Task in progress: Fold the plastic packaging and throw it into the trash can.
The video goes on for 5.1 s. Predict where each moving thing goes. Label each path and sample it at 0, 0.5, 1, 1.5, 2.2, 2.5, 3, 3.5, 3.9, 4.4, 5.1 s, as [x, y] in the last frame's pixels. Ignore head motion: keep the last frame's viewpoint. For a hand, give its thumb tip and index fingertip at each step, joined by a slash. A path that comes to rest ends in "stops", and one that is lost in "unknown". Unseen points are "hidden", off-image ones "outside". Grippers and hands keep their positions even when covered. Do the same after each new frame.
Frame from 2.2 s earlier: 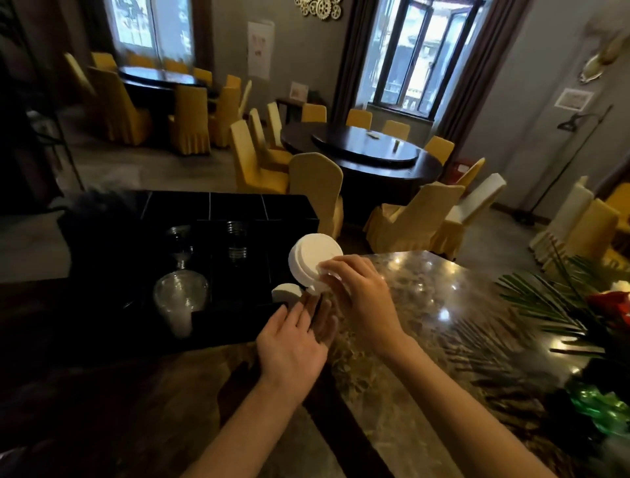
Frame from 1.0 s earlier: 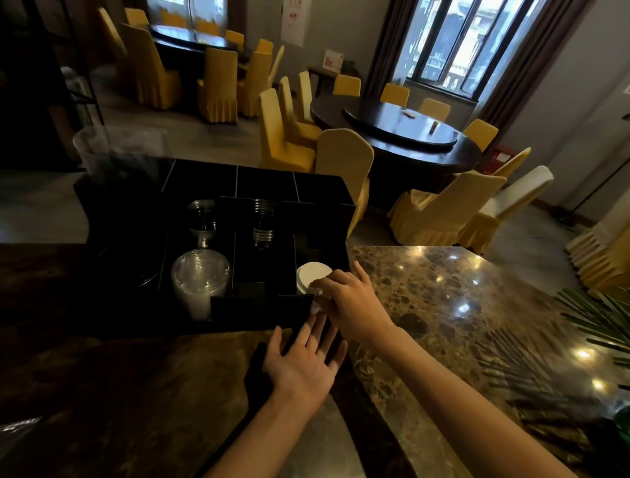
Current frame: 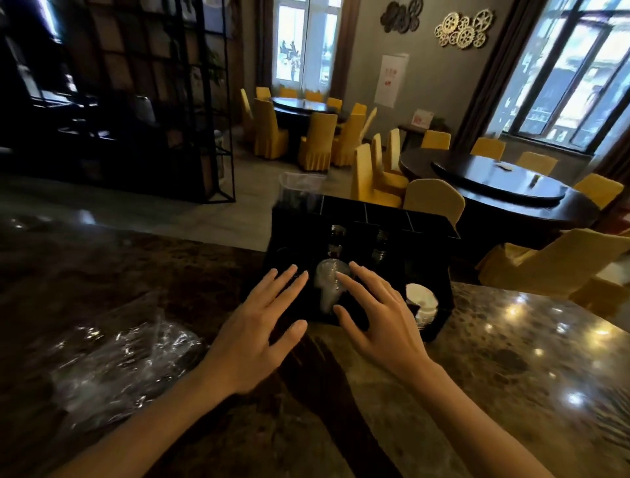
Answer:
clear plastic packaging bag: [123, 363] [123, 363] [123, 363] [96, 345] [81, 320] [91, 326] [109, 344] [111, 356] [108, 359] [108, 359] [95, 350]
left hand: [305, 319]/[306, 271] [124, 360]/[140, 304] [53, 415]/[86, 373] [53, 391]/[64, 383] [53, 371]/[65, 338] [42, 387]/[51, 342] outside outside outside [73, 297]/[92, 267] [71, 315]/[87, 303]
right hand: [339, 308]/[341, 273] [209, 343]/[214, 304] [141, 387]/[150, 343] [142, 349]/[163, 312] [115, 360]/[107, 370] [131, 377]/[135, 368] [219, 369]/[240, 344] [233, 401]/[236, 380] [255, 343]/[246, 348] [215, 272]/[211, 283] [182, 278]/[185, 290]

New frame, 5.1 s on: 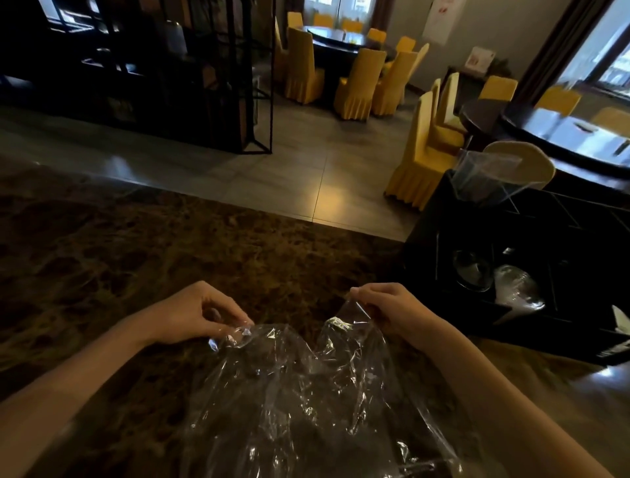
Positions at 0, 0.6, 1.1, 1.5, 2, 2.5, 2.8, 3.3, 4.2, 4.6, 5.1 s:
clear plastic packaging bag: [310, 399] [279, 402] [250, 410] [250, 410] [250, 410] [250, 410] [246, 448] [222, 467] [250, 416] [276, 420] [279, 419]
left hand: [240, 333]/[255, 319] [182, 312]/[195, 299] [168, 286]/[194, 277] [320, 354]/[329, 325] [358, 332]/[358, 304] [224, 357]/[228, 318] [231, 347]/[238, 313] [209, 364]/[180, 326] [156, 396]/[164, 391] [186, 406]/[172, 356] [163, 364]/[171, 344]
right hand: [352, 289]/[346, 298] [390, 303]/[386, 323] [381, 306]/[378, 298] [334, 379]/[347, 339] [332, 426]/[351, 373] [337, 434]/[355, 375] outside/[338, 445] [298, 431]/[298, 405] [333, 337]/[326, 324] [356, 328]/[361, 297] [362, 348]/[356, 316]

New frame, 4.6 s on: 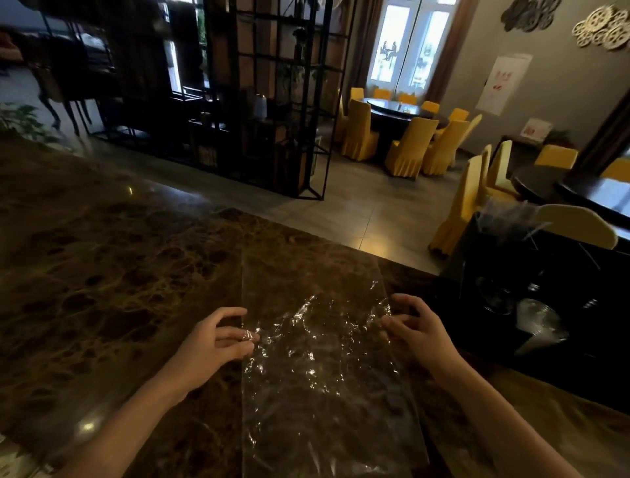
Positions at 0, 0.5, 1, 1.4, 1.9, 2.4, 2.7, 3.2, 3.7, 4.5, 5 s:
clear plastic packaging bag: [320, 357] [324, 346] [343, 329] [341, 305] [340, 321] [328, 376] [328, 375] [328, 375] [328, 374] [358, 324] [355, 353]
left hand: [253, 349]/[248, 313] [248, 308]/[258, 292] [261, 291]/[268, 265] [266, 258]/[273, 245] [253, 329]/[265, 311] [260, 418]/[272, 402] [327, 398]/[331, 361] [274, 402]/[278, 361] [333, 430]/[340, 382] [327, 316]/[337, 309] [314, 343]/[323, 333]
right hand: [385, 320]/[392, 298] [389, 330]/[386, 305] [418, 311]/[418, 283] [425, 295]/[428, 288] [420, 347]/[416, 330] [391, 427]/[384, 412] [334, 386]/[334, 352] [388, 411]/[389, 371] [393, 426]/[385, 412] [415, 360]/[426, 309] [399, 350]/[390, 344]

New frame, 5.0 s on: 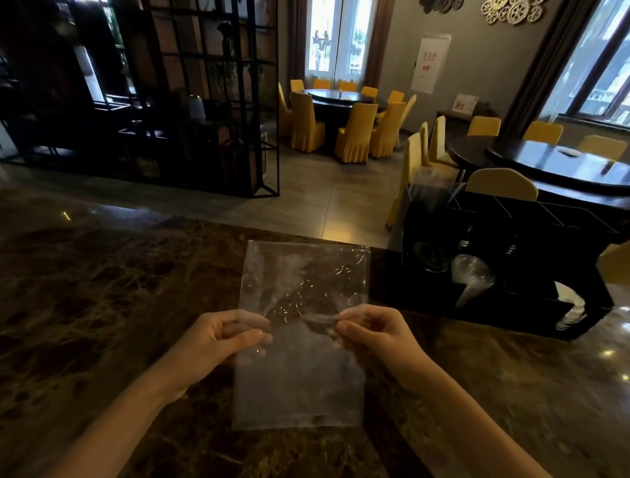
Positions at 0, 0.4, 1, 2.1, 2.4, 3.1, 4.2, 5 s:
clear plastic packaging bag: [301, 333] [304, 366] [306, 385] [302, 398] [305, 403] [352, 393] outside outside
left hand: [260, 332]/[270, 320] [249, 333]/[261, 322] [272, 354]/[274, 339] [281, 388]/[275, 350] [301, 372]/[293, 353] [320, 402]/[325, 384] outside outside
right hand: [342, 322]/[336, 318] [357, 327]/[349, 322] [368, 344]/[354, 349] [324, 410]/[337, 367] [333, 419]/[343, 390] [388, 418]/[414, 403] outside outside

